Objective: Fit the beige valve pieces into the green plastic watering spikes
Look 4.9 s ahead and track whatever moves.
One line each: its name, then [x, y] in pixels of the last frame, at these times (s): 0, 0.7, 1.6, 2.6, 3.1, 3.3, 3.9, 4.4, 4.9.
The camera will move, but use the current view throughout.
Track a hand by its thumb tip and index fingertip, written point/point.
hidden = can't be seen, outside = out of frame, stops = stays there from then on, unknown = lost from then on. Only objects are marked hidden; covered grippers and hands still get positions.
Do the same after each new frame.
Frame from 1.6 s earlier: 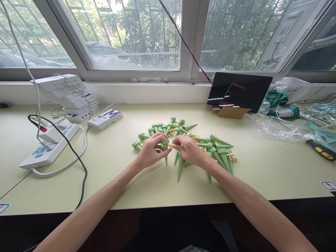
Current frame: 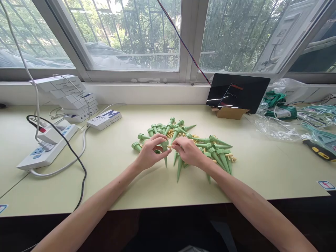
green watering spike: [165, 151] [165, 151] [165, 151] [169, 150] [169, 148] [169, 148] [174, 145] [192, 127] [195, 133]
beige valve piece: [170, 146] [170, 147] [170, 147] [174, 144] [175, 143] [175, 142] [180, 140] [199, 123] [202, 131]
left hand: [171, 150]/[170, 146] [171, 150]/[170, 146] [172, 150]/[169, 147] [170, 147]/[173, 143] [169, 145]/[172, 136] [169, 144]/[170, 137] [166, 142]/[167, 137] [168, 146]/[171, 143] [169, 148]/[174, 144]
right hand: [173, 145]/[176, 151] [172, 145]/[175, 151] [172, 144]/[175, 152] [170, 145]/[168, 139] [170, 147]/[166, 136] [170, 147]/[166, 135] [172, 143]/[171, 133] [188, 125]/[191, 116] [196, 135]/[194, 128]

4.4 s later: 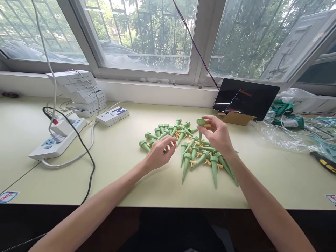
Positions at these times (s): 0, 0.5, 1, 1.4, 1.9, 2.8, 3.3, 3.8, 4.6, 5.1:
green watering spike: [201, 129] [202, 136] [196, 145] [195, 149] [194, 151] [194, 151] hidden hidden hidden hidden
beige valve piece: [207, 126] [209, 134] hidden hidden hidden hidden hidden hidden hidden hidden
left hand: [175, 146]/[179, 143] [176, 148]/[180, 145] [176, 147]/[180, 146] [175, 148]/[179, 148] [175, 147]/[179, 148] [173, 146]/[177, 148] [177, 158]/[182, 160] [165, 127]/[167, 128] [158, 132]/[160, 132] [156, 132]/[158, 132]
right hand: [197, 127]/[200, 119] [202, 137]/[201, 130] [200, 144]/[196, 137] [201, 147]/[196, 140] [201, 149]/[196, 142] [198, 144]/[196, 145] [186, 155]/[186, 160] [186, 154]/[185, 159] [189, 155]/[188, 160] [189, 155]/[188, 160]

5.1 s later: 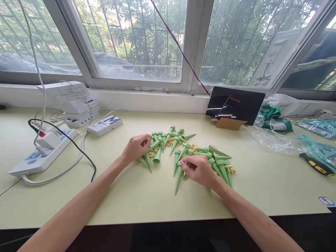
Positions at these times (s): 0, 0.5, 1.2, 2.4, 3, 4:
green watering spike: [154, 146] [154, 146] hidden [150, 144] [157, 147] [160, 149]
left hand: [149, 140]/[152, 141] [149, 131]/[150, 132] [161, 145]/[163, 139] [162, 141]/[159, 138] [161, 145]/[161, 140] [162, 147]/[162, 142]
right hand: [183, 163]/[182, 169] [182, 164]/[182, 170] [183, 164]/[182, 170] [183, 164]/[183, 170] [183, 163]/[183, 170] [177, 141]/[177, 145]

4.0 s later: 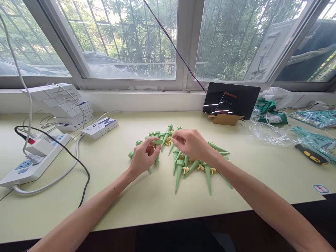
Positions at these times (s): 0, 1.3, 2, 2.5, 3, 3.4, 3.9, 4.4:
right hand: [175, 140]/[176, 144] [173, 137]/[169, 140] [171, 145]/[171, 147] [172, 150]/[169, 150] [171, 151]/[171, 153] [172, 150]/[169, 150] stops

